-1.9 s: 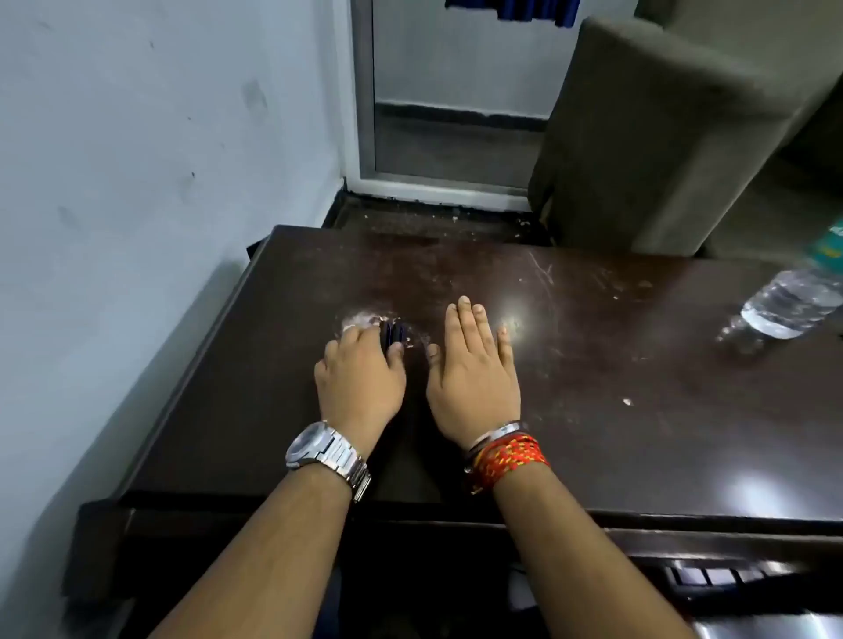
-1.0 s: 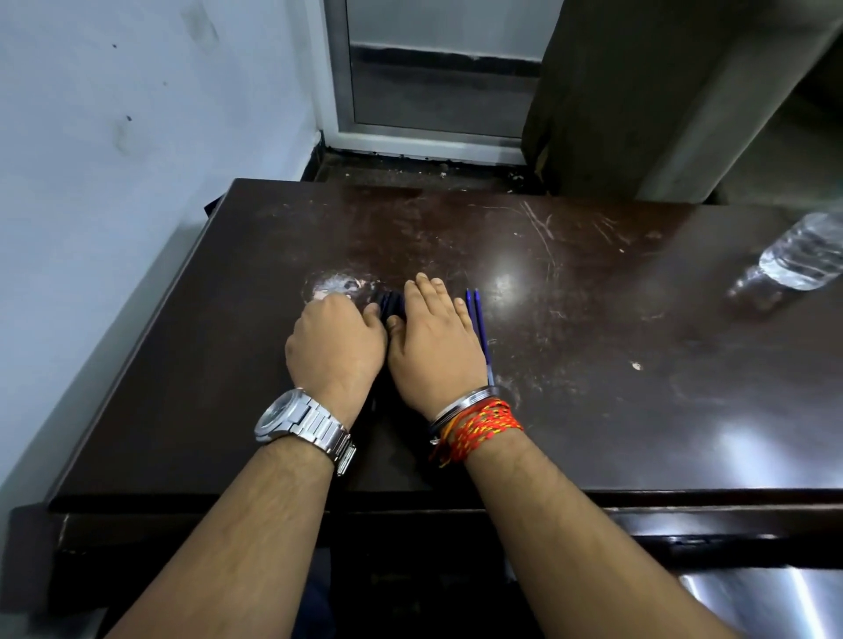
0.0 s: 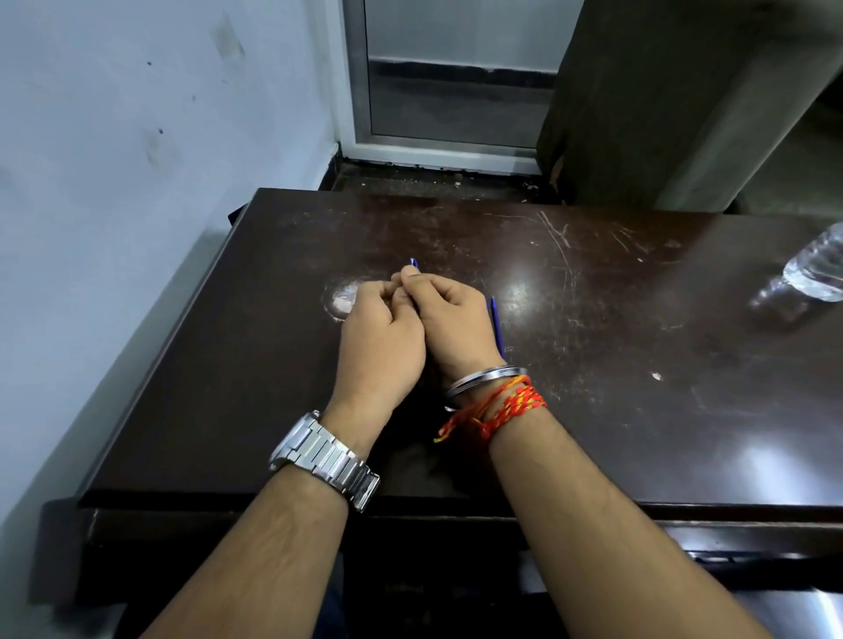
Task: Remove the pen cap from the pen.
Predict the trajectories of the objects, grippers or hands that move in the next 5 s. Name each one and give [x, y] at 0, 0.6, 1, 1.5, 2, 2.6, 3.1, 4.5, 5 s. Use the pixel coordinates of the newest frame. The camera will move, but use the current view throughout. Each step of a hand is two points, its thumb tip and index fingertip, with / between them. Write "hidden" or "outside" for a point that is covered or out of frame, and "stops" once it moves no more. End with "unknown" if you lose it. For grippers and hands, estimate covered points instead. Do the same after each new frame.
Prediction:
black pen cap with blue clip: [414, 267] [368, 300] [365, 314] [385, 309] stops
black pen grip with blue tip: hidden hidden hidden [361, 308] [404, 269] [403, 265] [405, 273] [408, 266] [446, 249]
left hand: [401, 282]/[407, 287] [367, 309]/[355, 337] [375, 321]/[357, 343] [358, 313]/[354, 334] [400, 304]/[403, 316] [398, 300]/[410, 310] [406, 301]/[413, 307] [403, 304]/[410, 312] [412, 315]/[412, 315]
right hand: [401, 273]/[383, 296] [418, 265]/[403, 293] [410, 282]/[402, 293] [398, 288]/[392, 301] [379, 282]/[384, 296] [388, 278]/[406, 269] [411, 274]/[417, 257] [403, 278]/[422, 263] [433, 257]/[467, 246]

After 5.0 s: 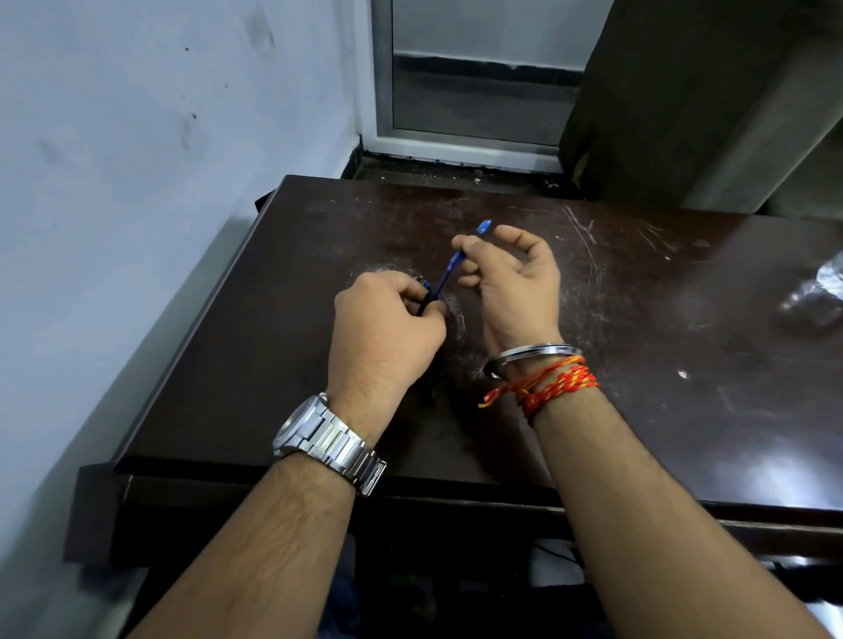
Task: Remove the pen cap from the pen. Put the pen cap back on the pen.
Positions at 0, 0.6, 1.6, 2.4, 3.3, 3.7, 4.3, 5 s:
black pen barrel: [427, 304] [397, 293] [377, 286] hidden hidden hidden [421, 293] [471, 314]
black pen grip with blue tip: [476, 237] [425, 264] hidden hidden [392, 303] stops
blue ink refill: [447, 275] [410, 265] [387, 261] [471, 265] [371, 301] [374, 305] [371, 317] [366, 332]
blue ink refill: hidden hidden hidden hidden hidden hidden [526, 338] [530, 246]
left hand: [440, 300]/[440, 300] [415, 286]/[414, 276] [389, 285]/[386, 310] [394, 297]/[409, 303] [370, 324]/[367, 327] [380, 328]/[360, 332] [432, 293]/[438, 286] [488, 318]/[481, 303]
right hand: [462, 244]/[497, 234] [420, 279]/[426, 272] [424, 274]/[426, 280] [491, 242]/[487, 254] [452, 274]/[449, 278] [455, 275]/[450, 280] [519, 308]/[520, 312] [529, 251]/[523, 259]

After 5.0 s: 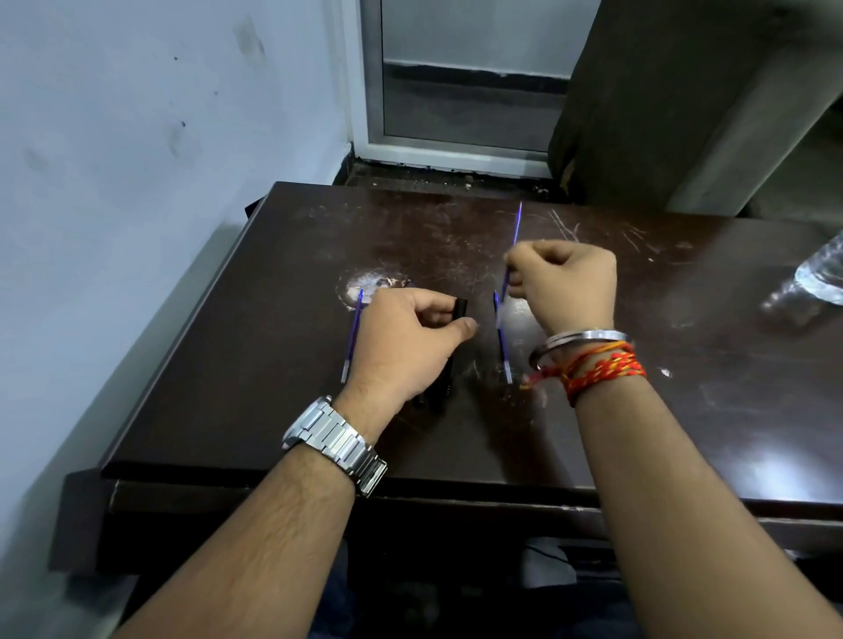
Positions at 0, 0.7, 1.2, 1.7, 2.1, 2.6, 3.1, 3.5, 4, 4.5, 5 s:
black pen barrel: [457, 316] [464, 319] [357, 285] [370, 303] [414, 301] [443, 313] [445, 317] [445, 315] [438, 316] [435, 328] [441, 330]
black pen grip with blue tip: [379, 306] [379, 306] [379, 306] [379, 306] [430, 279] [499, 229] [489, 230] [494, 230] [452, 260] [446, 261] [450, 255]
blue ink refill: [512, 248] [489, 246] [360, 260] [385, 276] [434, 259] [457, 269] [462, 274] [461, 273] hidden hidden hidden
left hand: [474, 319]/[467, 305] [480, 324]/[477, 312] [357, 290]/[374, 303] [373, 316]/[362, 323] [436, 296]/[428, 315] [443, 299]/[469, 308] [445, 303]/[473, 317] [443, 301]/[470, 318] [437, 293]/[464, 309] [436, 286]/[469, 299] [441, 286]/[477, 299]
right hand: [513, 254]/[506, 261] [486, 251]/[484, 250] [478, 256]/[475, 286] [462, 269]/[463, 285] [436, 265]/[435, 284] [504, 223]/[491, 227] [497, 223]/[486, 223] [501, 225]/[490, 222] [455, 255]/[441, 256] [447, 244]/[458, 258] [441, 254]/[446, 252]

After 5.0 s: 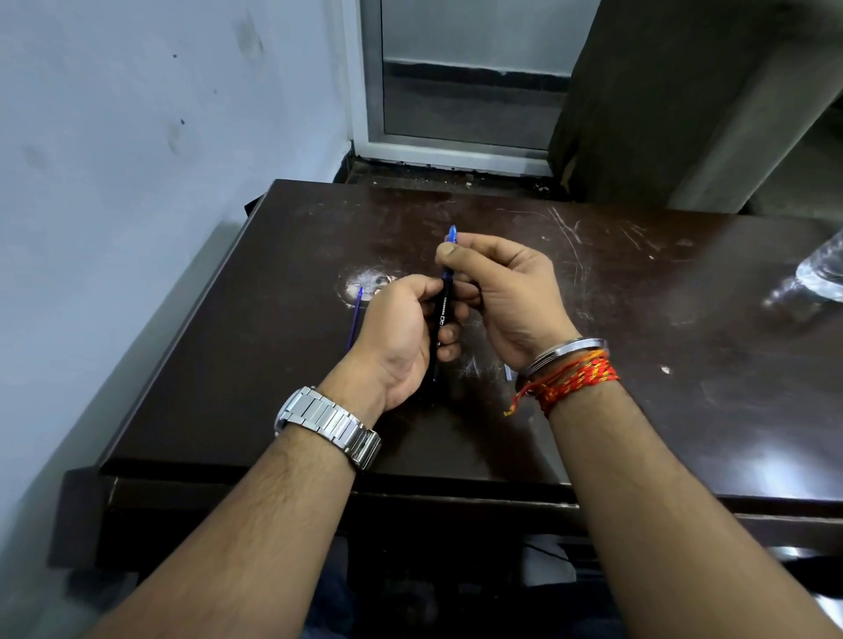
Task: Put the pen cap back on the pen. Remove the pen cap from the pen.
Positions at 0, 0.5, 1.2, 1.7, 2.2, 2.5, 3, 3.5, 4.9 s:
black pen barrel: [440, 327] [440, 327] [438, 326] [439, 326] [442, 325] [439, 322] [407, 295] [387, 292] [447, 311]
black pen cap with blue clip: [402, 294] [402, 294] [402, 294] [402, 294] [402, 294] [402, 294] [402, 294] [402, 294] [498, 230]
black pen grip with blue tip: [449, 252] [453, 252] [455, 251] [454, 254] [460, 253] [457, 250] [415, 249] [401, 263] [461, 272]
left hand: [440, 283]/[476, 296] [442, 286]/[470, 297] [440, 287]/[467, 296] [443, 283]/[472, 293] [447, 285]/[475, 296] [443, 280]/[468, 291] [407, 281]/[430, 285] [399, 297]/[392, 308] [443, 292]/[470, 313]
right hand: [440, 251]/[445, 249] [440, 250]/[447, 248] [435, 254]/[451, 255] [444, 247]/[442, 262] [441, 245]/[441, 260] [436, 250]/[436, 262] [457, 237]/[453, 250] [455, 262]/[460, 261] [499, 218]/[512, 214]

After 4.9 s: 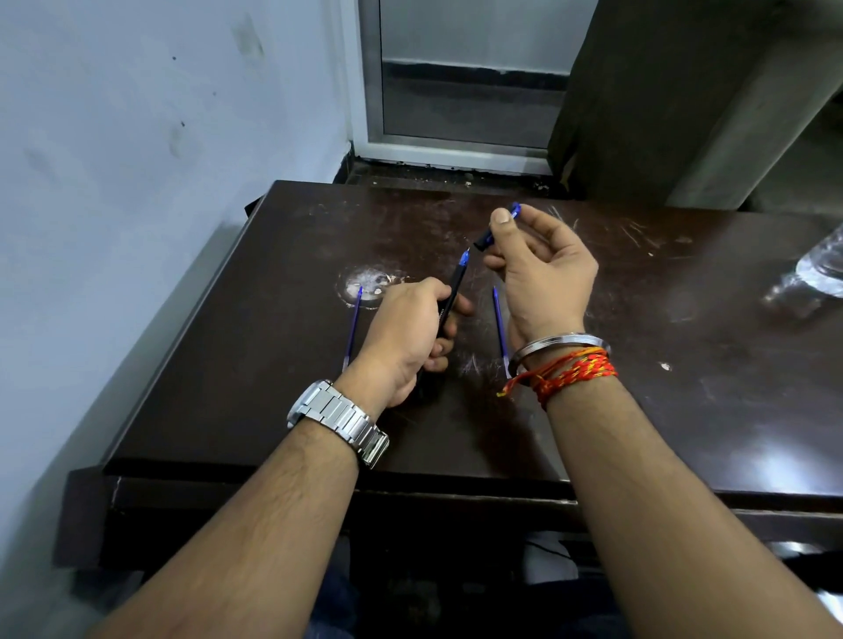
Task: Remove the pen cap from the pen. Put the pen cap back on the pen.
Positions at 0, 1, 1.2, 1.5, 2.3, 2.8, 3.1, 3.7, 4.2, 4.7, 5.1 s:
black pen barrel: [447, 310] [438, 312] [467, 308] [520, 334] hidden hidden hidden hidden hidden hidden hidden
black pen cap with blue clip: [497, 228] [454, 242] [481, 237] [519, 271] hidden hidden hidden hidden hidden hidden hidden
black pen barrel: [419, 361] [419, 361] [419, 361] [419, 361] [424, 354] [431, 282] [436, 280] [439, 301] [381, 283] [407, 295] [426, 293]
black pen cap with blue clip: [420, 305] [420, 305] [420, 305] [420, 305] [424, 288] [449, 242] [456, 236] [477, 228] [438, 292] hidden hidden
black pen grip with blue tip: hidden hidden hidden hidden hidden hidden hidden [450, 277] [384, 254] [413, 263] [446, 254]
left hand: [442, 290]/[469, 311] [437, 292]/[464, 294] [448, 277]/[483, 304] [417, 303]/[422, 315] [426, 316]/[418, 333] [442, 278]/[450, 302] [443, 267]/[450, 299] [456, 288]/[462, 311] [389, 276]/[403, 302] [422, 290]/[431, 296] [448, 294]/[445, 289]
right hand: [498, 216]/[510, 213] [434, 260]/[445, 244] [462, 251]/[470, 254] [505, 274]/[515, 282] [493, 256]/[512, 280] [430, 249]/[428, 275] [437, 240]/[435, 267] [459, 234]/[455, 248] [423, 300]/[434, 309] [434, 281]/[441, 301] [424, 260]/[438, 270]

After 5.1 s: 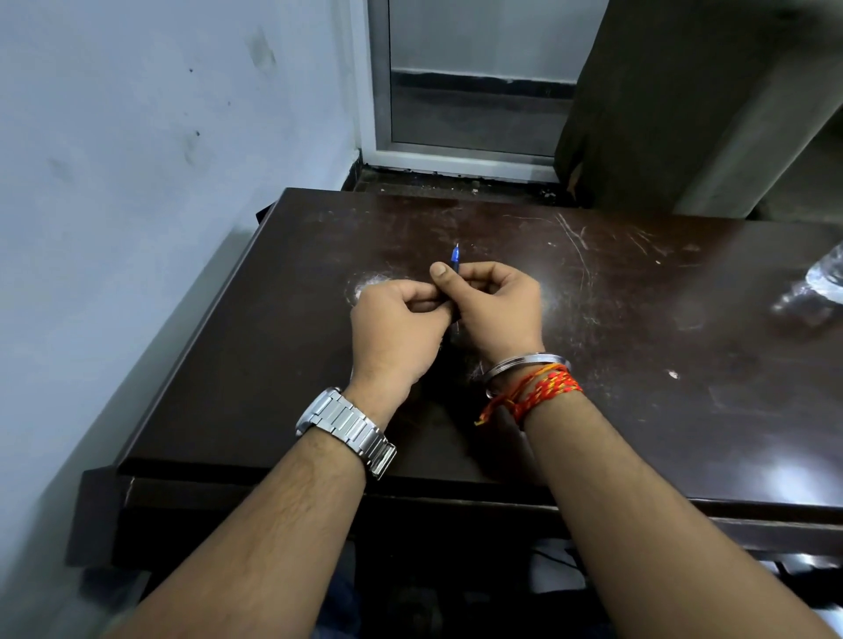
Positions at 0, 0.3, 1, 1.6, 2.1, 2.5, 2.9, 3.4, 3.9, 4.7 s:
black pen barrel: [434, 299] [449, 298] [445, 323] [447, 324] [447, 340] [448, 342] [449, 354] [421, 340] [433, 347] hidden
black pen grip with blue tip: [454, 261] [453, 261] [449, 267] [451, 269] [455, 268] [458, 266] [486, 243] [455, 301] [456, 310] [458, 326]
blue ink refill: hidden hidden hidden hidden hidden hidden [467, 290] [418, 274] [437, 284] [450, 268]
left hand: [456, 301]/[453, 295] [460, 301]/[454, 289] [464, 307]/[436, 293] [460, 310]/[441, 298] [466, 309]/[442, 297] [468, 313]/[444, 298] [472, 327]/[453, 309] [438, 304]/[416, 295] [449, 318]/[433, 301] [437, 314]/[435, 326]
right hand: [432, 267]/[446, 277] [443, 261]/[436, 281] [454, 258]/[452, 256] [459, 261]/[452, 255] [450, 263]/[459, 262] [461, 266]/[461, 259] [481, 248]/[493, 246] [454, 301]/[455, 306] [440, 268]/[437, 301] [451, 257]/[448, 287]

